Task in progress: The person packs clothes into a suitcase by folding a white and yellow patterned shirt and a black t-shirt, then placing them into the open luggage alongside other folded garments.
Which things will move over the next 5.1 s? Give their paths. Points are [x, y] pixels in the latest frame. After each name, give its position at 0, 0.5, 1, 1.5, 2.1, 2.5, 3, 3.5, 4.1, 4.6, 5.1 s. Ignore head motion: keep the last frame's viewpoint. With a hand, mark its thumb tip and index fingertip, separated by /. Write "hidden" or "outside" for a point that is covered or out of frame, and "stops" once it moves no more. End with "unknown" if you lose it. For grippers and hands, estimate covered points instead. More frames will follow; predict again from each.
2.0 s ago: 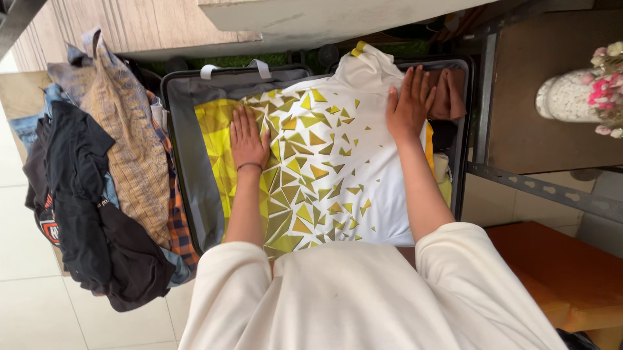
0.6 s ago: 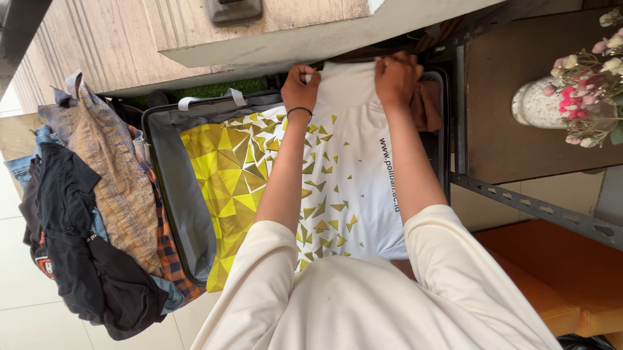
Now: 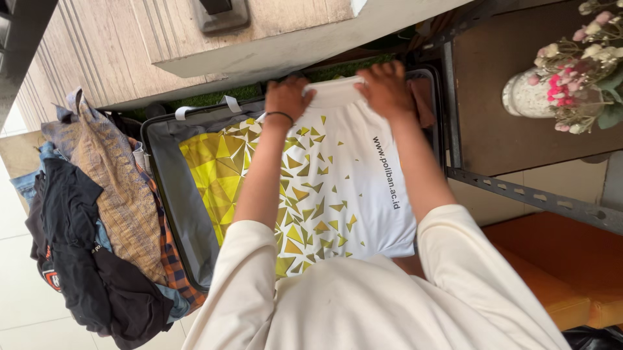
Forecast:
white and yellow patterned shirt: [302, 190] [301, 191] [303, 206] [316, 209] [308, 207] [319, 200] [313, 178] [305, 193] [309, 182] [306, 180] [308, 191]
left hand: [314, 91]/[306, 82] [362, 130]/[359, 110] [396, 148]/[390, 118] [418, 187]/[424, 163] [316, 245]/[314, 227] [249, 273]/[231, 269] [278, 277]/[276, 271] [376, 269]/[383, 252] [380, 245]/[384, 243] [369, 246]/[374, 243] [381, 263]/[380, 258]
right hand: [359, 84]/[360, 73] [362, 143]/[369, 120] [392, 232]/[413, 214] [394, 226]/[417, 207] [403, 249]/[415, 233] [404, 249]/[421, 240] [389, 244]/[388, 238] [390, 246]/[390, 243] [385, 241]/[393, 232] [403, 248]/[407, 249] [393, 261]/[400, 257]

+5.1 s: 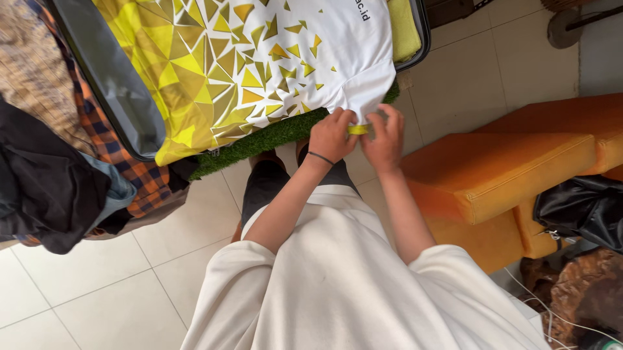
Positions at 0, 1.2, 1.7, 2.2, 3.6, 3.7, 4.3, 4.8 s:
white and yellow patterned shirt: [253, 58] [236, 69] [205, 61] [212, 48] [251, 56] [261, 61] [280, 77] [280, 90]
left hand: [355, 130]/[351, 121] [167, 150]/[156, 163] [176, 177]/[163, 174] [186, 172]/[179, 171] [197, 183]/[199, 177] [199, 181]/[201, 177] [203, 191]/[199, 189] [208, 197]/[204, 198]
right hand: [370, 128]/[374, 117] [187, 134]/[177, 131] [180, 160]/[169, 161] [184, 83]/[185, 89] [382, 79]/[421, 79] [385, 95]/[416, 96] [400, 130]/[397, 122] [415, 99]/[410, 103]

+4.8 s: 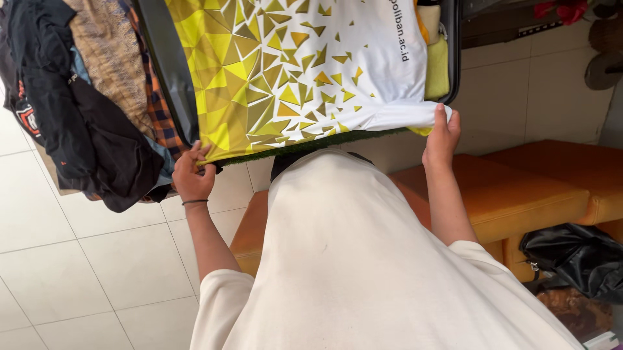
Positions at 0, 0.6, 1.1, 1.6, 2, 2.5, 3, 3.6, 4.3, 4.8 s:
white and yellow patterned shirt: [304, 63] [299, 54] [305, 34] [312, 33] [319, 37] [312, 32] [313, 25] [314, 25] [315, 18] [316, 27]
left hand: [206, 159]/[202, 160] [205, 143]/[201, 140] [213, 104]/[207, 94] [240, 113]/[212, 99] [247, 117]/[232, 106] [257, 106]/[243, 87] [332, 83]/[307, 69] [270, 97]/[241, 93] [306, 92]/[282, 86] [284, 100]/[258, 97]
right hand: [441, 106]/[435, 109] [456, 62]/[466, 57] [431, 7]/[435, 2] [420, 49]/[442, 27] [438, 73]/[454, 59] [429, 74]/[438, 49] [389, 78]/[395, 48] [423, 72]/[435, 44] [367, 105]/[365, 72] [430, 72]/[442, 43]

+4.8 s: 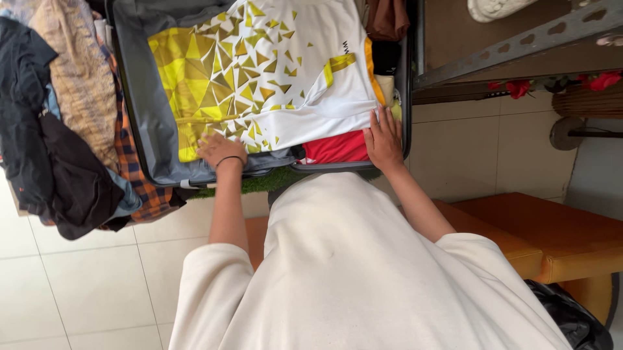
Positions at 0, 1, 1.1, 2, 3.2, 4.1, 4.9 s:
white and yellow patterned shirt: [268, 80] [290, 66] [288, 68] [287, 69] [290, 75] [292, 76] [285, 72]
left hand: [236, 139]/[212, 134] [326, 56]/[323, 56] [326, 55]/[326, 58] [336, 95]/[331, 87] [342, 114]/[328, 92] [350, 125]/[344, 102] [242, 146]/[239, 129]
right hand: [364, 130]/[374, 108] [379, 45]/[381, 46] [378, 45]/[379, 44] [392, 96]/[385, 94] [350, 109]/[355, 87] [380, 114]/[384, 98] [374, 97]/[395, 93]

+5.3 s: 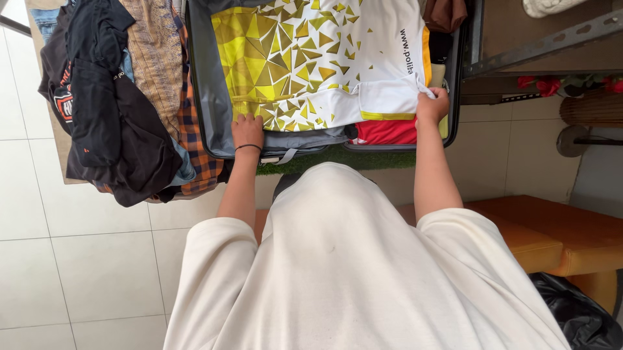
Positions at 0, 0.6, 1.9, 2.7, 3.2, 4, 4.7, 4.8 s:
white and yellow patterned shirt: [323, 66] [317, 67] [310, 61] [311, 66] [306, 54] [303, 88] [301, 98] [304, 95]
left hand: [257, 125]/[258, 125] [243, 131]/[248, 128] [225, 58]/[218, 48] [218, 34]/[208, 28] [201, 32]/[197, 28] [212, 93]/[211, 86] [207, 76]/[202, 65] [201, 73]/[199, 62]
right hand: [420, 92]/[427, 89] [416, 95]/[423, 90] [406, 17]/[412, 7] outside outside [382, 107]/[385, 98] [386, 50]/[394, 47] [394, 47]/[402, 44]

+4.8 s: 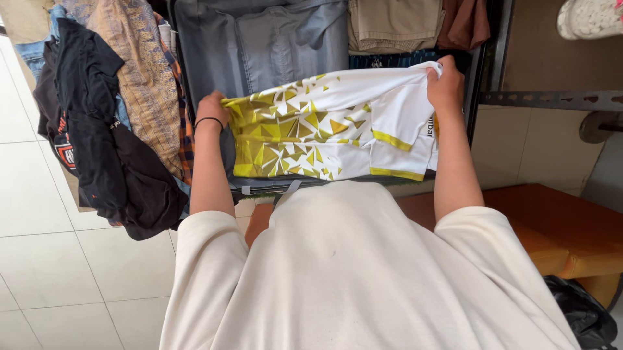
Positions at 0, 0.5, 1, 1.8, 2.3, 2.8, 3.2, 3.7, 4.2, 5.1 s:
white and yellow patterned shirt: [333, 124] [331, 125] [334, 116] [354, 127] [362, 127] [362, 132] [360, 136] [353, 144] stops
left hand: [226, 109]/[222, 98] [240, 105]/[227, 108] [237, 106]/[227, 108] [356, 130]/[357, 122] [440, 88]/[432, 72] [448, 102]/[444, 94] [469, 132]/[475, 105] [402, 159]/[406, 144] [404, 139]/[399, 130] [386, 133]/[386, 130]
right hand: [428, 68]/[437, 64] [395, 111]/[408, 93] [425, 96]/[443, 86] [450, 83]/[454, 78] [448, 89]/[467, 71] [467, 68]/[471, 61] [475, 64]/[473, 60] [432, 150]/[419, 143] [433, 123]/[428, 117] [437, 110]/[444, 112]

